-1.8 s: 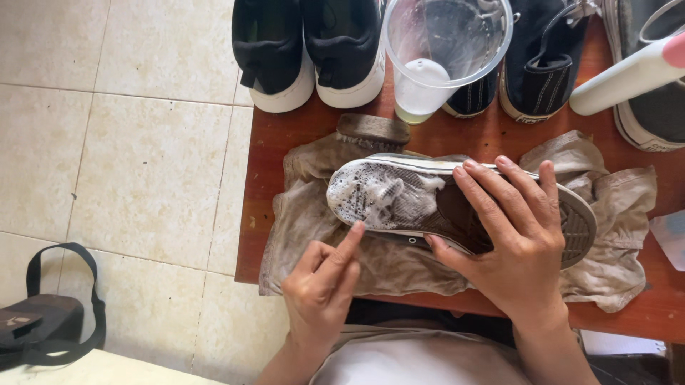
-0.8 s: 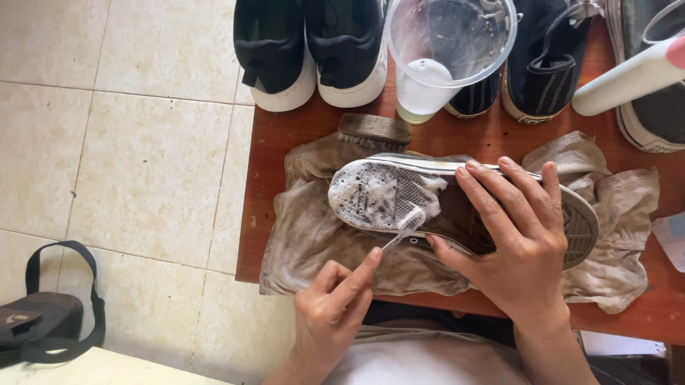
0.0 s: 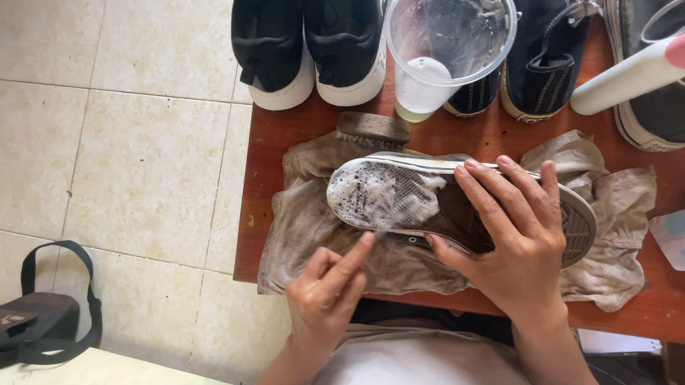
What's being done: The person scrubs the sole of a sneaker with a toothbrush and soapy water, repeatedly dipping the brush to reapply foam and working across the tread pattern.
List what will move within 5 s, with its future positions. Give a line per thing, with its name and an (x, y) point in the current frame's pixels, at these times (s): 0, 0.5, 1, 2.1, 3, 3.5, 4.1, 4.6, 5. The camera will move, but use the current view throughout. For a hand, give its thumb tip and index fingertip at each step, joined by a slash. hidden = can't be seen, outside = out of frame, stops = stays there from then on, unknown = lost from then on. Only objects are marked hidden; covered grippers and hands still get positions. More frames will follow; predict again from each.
clear toothbrush: (382, 228) (393, 240) (388, 234) (356, 213) (373, 219) (316, 212) (353, 217) (332, 210) (333, 218)
left hand: (360, 263)/(364, 236) (373, 272)/(378, 245) (368, 272)/(371, 242) (344, 258)/(341, 230) (357, 262)/(357, 232) (312, 250)/(300, 234) (344, 266)/(340, 235) (324, 250)/(318, 231) (326, 259)/(322, 239)

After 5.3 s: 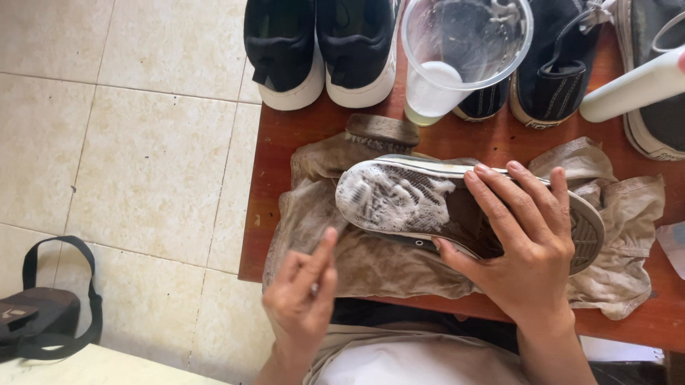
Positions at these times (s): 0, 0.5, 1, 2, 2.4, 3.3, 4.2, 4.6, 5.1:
clear toothbrush: (340, 221) (366, 215) (392, 228) (412, 219) (394, 211) (409, 217) (392, 208) (411, 215) (374, 203)
left hand: (332, 263)/(327, 243) (354, 259)/(350, 232) (373, 263)/(379, 235) (392, 262)/(398, 228) (378, 255)/(381, 223) (390, 260)/(396, 226) (380, 256)/(378, 220) (394, 257)/(399, 222) (364, 242)/(361, 214)

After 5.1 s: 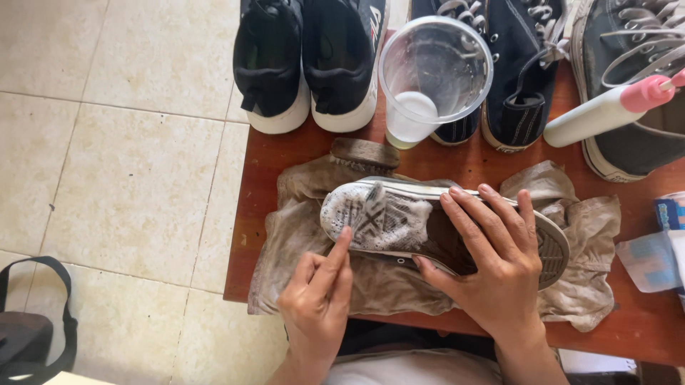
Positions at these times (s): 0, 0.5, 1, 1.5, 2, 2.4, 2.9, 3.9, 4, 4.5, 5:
clear toothbrush: (355, 224) (387, 243) (370, 227) (384, 246) (352, 246) (376, 259) (340, 246) (377, 260) (346, 240) (376, 259) (349, 234)
left hand: (347, 261)/(344, 234) (370, 282)/(374, 251) (358, 271)/(359, 239) (369, 287)/(370, 255) (338, 282)/(337, 258) (362, 297)/(362, 269) (334, 286)/(326, 259) (357, 293)/(361, 267) (335, 283)/(332, 255) (357, 292)/(362, 265) (337, 275)/(334, 248)

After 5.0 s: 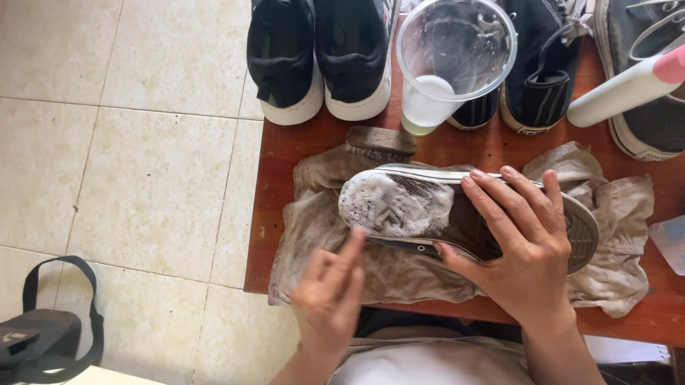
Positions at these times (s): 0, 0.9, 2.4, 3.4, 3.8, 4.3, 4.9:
clear toothbrush: (367, 220) (391, 219) (509, 228) (484, 220) (476, 221) (490, 211) (487, 219)
left hand: (357, 262)/(353, 234) (379, 265)/(377, 231) (431, 280)/(439, 261) (423, 272)/(443, 253) (419, 272)/(441, 252) stops
right hand: (440, 230)/(466, 182) (439, 232)/(466, 182) (532, 253)/(521, 225) (505, 235)/(492, 219) (495, 250)/(486, 226) (500, 235)/(502, 211) (504, 240)/(501, 220)

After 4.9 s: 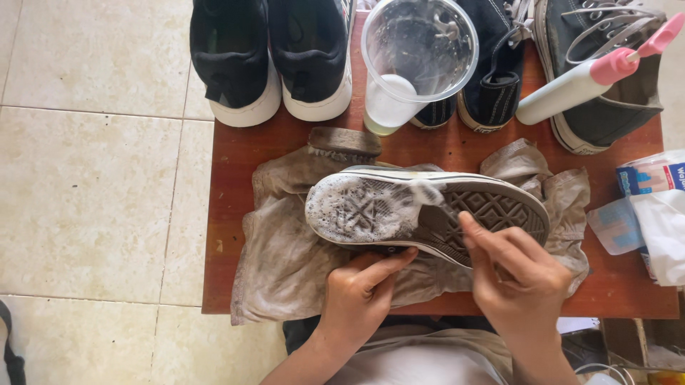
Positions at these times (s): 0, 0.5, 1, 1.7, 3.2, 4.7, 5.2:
clear toothbrush: (454, 216) (441, 218) (486, 99) (452, 140) (439, 161) (543, 114) (490, 106)
clear plastic cup of soapy water: (413, 64) (413, 64) (413, 64) (429, 134) (427, 149) (408, 80) (406, 76)
left hand: (389, 268)/(412, 251) (390, 267)/(410, 249) (405, 209)/(401, 174) (421, 203)/(427, 179) (420, 223)/(421, 195) (426, 184)/(426, 134) (444, 286)/(449, 274)
right hand: (470, 236)/(467, 217) (456, 243)/(455, 221) (506, 132)/(522, 112) (466, 152)/(472, 157) (453, 184)/(437, 173) (634, 116)/(577, 117) (571, 173)/(551, 179)

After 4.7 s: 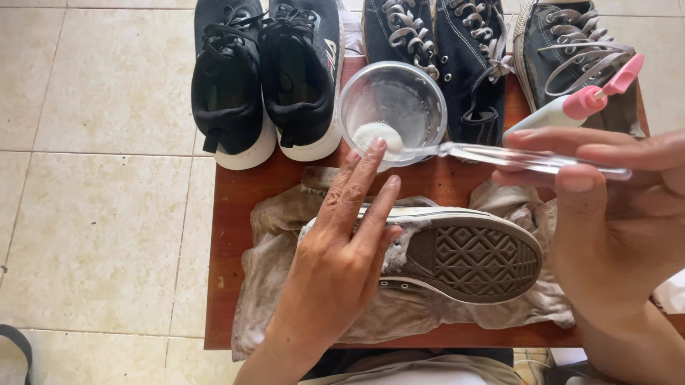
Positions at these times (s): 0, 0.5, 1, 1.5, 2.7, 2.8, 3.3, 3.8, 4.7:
clear toothbrush: (503, 157) (455, 150) (458, 164) (478, 161) (473, 279) (482, 277) (481, 274) (495, 242) (458, 253)
left hand: (399, 225)/(398, 178) (418, 325)/(421, 314) (428, 327)/(417, 315) (416, 307)/(410, 295) (408, 305)/(410, 295) (408, 306)/(409, 296) (407, 304)/(409, 297) stops
right hand: (578, 163)/(538, 157) (534, 212)/(517, 217) (486, 233)/(521, 232) (513, 188)/(511, 160) (501, 266)/(485, 267) (515, 272)/(495, 265) (509, 271)/(494, 265) (525, 232)/(512, 231) (486, 247)/(472, 243)

